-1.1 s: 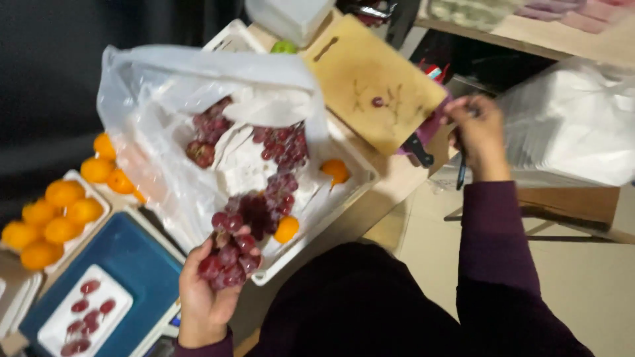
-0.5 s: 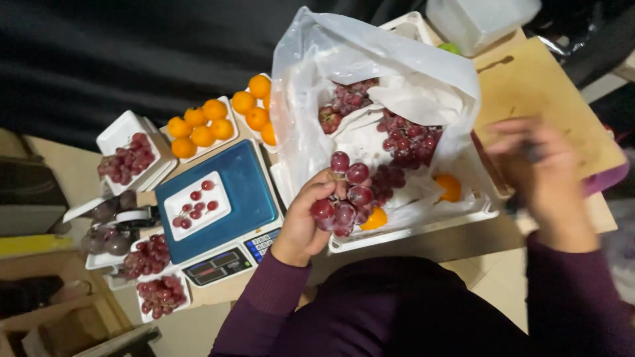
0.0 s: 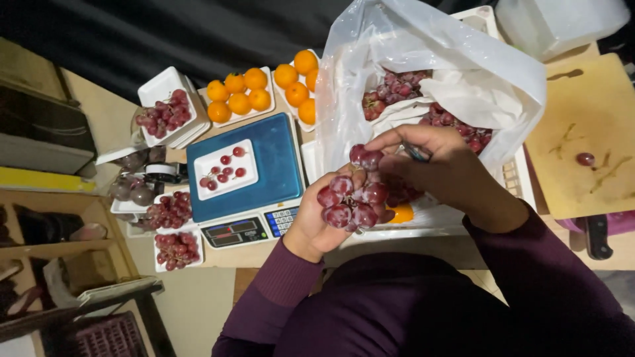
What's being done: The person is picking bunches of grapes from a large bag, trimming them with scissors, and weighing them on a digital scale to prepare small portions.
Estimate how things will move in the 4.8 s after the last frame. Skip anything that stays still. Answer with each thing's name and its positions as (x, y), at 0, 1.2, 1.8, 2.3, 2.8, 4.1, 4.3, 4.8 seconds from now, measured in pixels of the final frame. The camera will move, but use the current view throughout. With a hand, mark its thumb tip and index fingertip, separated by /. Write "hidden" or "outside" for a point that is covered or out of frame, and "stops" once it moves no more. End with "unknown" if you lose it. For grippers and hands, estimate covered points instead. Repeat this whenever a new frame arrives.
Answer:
small bunch of red grapes: (355, 192) (351, 202) (336, 216) (356, 205) (425, 193) (290, 131) (301, 137) (388, 123)
dark scissors with teal handles: (415, 154) (387, 183) (465, 146) outside (567, 185) (495, 153) (523, 156) outside
single red grape: hidden (382, 194) (548, 208) outside hidden hidden hidden hidden
single red grape: hidden hidden hidden hidden hidden (473, 123) (486, 118) hidden
left hand: (348, 172)/(356, 188) (351, 184)/(356, 191) (351, 216)/(347, 196) (345, 185)/(343, 201) (435, 167)/(431, 190) (280, 97)/(284, 108) (293, 103)/(296, 116) (368, 103)/(398, 91)
right hand: (379, 162)/(369, 151) (374, 206)/(379, 194) (445, 163)/(440, 151) (612, 216)/(633, 225) (520, 184)/(521, 155) (476, 132)/(461, 109) (493, 133)/(494, 101) outside

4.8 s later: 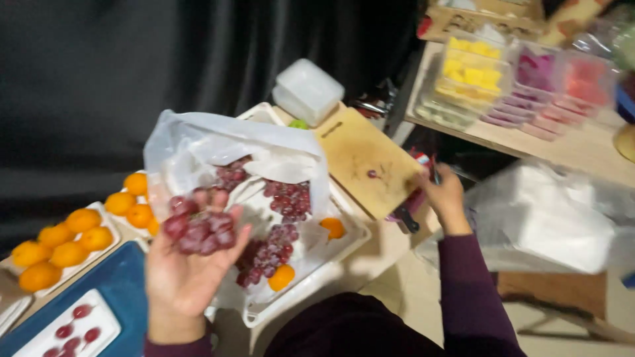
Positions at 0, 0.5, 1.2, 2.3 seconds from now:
small bunch of red grapes: (201, 225) (200, 210) (215, 213) (154, 276)
dark scissors with teal handles: (435, 174) (425, 191) (394, 180) (284, 231)
left hand: (174, 219)/(199, 198) (167, 200)/(205, 179) (175, 204)/(222, 175) (118, 268)/(142, 245)
right hand: (414, 175)/(420, 174) (416, 196)/(426, 189) (377, 165)/(383, 143) (251, 246)/(242, 228)

